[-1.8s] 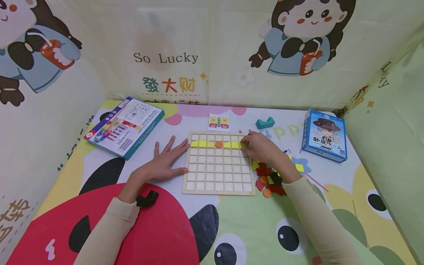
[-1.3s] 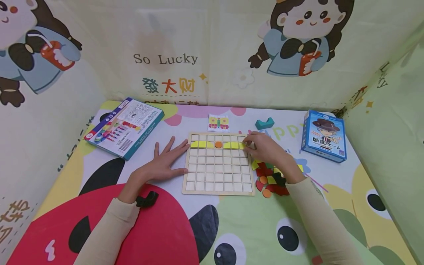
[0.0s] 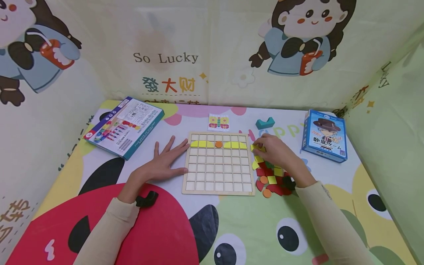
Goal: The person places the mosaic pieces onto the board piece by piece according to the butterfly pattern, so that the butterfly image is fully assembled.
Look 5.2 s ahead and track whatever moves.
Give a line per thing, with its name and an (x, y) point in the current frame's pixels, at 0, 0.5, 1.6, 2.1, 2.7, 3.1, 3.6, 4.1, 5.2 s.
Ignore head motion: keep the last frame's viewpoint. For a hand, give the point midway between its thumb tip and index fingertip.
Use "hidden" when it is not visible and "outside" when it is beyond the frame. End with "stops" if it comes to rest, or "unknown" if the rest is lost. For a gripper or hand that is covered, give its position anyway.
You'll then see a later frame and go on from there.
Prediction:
yellow square tile: (254, 147) (254, 147) (209, 151) (195, 150) stops
right hand: (254, 151) (256, 151) (210, 154) (195, 154) (194, 154) (195, 154) (195, 154) (218, 152) (273, 159)

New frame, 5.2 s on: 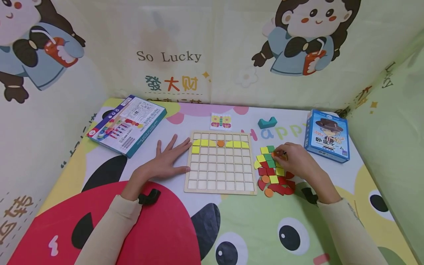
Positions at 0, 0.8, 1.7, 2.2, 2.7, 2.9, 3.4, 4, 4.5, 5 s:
orange round tile: (275, 155) (274, 154) (243, 153) (212, 149) (205, 149) stops
right hand: (275, 158) (274, 158) (243, 156) (211, 153) (203, 152) (203, 153) (203, 153) (235, 150) (271, 155) (292, 162)

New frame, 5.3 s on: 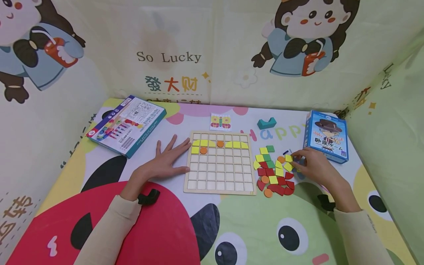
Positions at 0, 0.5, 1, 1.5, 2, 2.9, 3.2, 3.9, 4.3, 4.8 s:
yellow square tile: (289, 158) (289, 157) (268, 154) (241, 151) (221, 150) (212, 150) stops
right hand: (292, 163) (292, 163) (272, 159) (245, 155) (223, 154) (213, 154) (214, 154) (261, 150) (274, 151) (273, 152)

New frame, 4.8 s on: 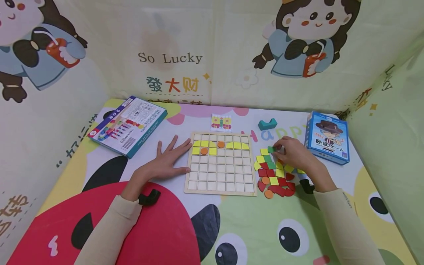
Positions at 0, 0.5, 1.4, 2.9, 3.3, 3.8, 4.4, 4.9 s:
green square tile: (271, 149) (268, 148) (224, 151) stops
right hand: (274, 153) (271, 152) (226, 154) (245, 149) (265, 151) stops

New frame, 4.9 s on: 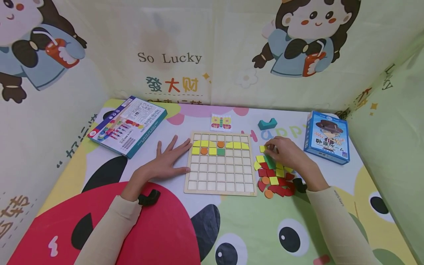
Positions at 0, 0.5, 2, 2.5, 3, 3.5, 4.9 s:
yellow square tile: (263, 149) (263, 149) (229, 152) stops
orange round tile: (282, 160) (282, 160) (282, 160) (282, 159) (282, 159) (282, 159) (253, 155)
right hand: (266, 152) (266, 152) (231, 156) (242, 154) (273, 157) (283, 164) (254, 158)

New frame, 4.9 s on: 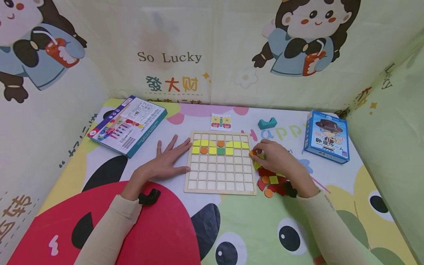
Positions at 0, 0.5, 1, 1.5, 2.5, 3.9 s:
orange round tile: (252, 154) (239, 151) stops
yellow square tile: (302, 168) (302, 168) (302, 168) (302, 168) (297, 162) (284, 156)
right hand: (253, 157) (239, 155) (237, 156) (246, 154) (298, 168) (287, 162)

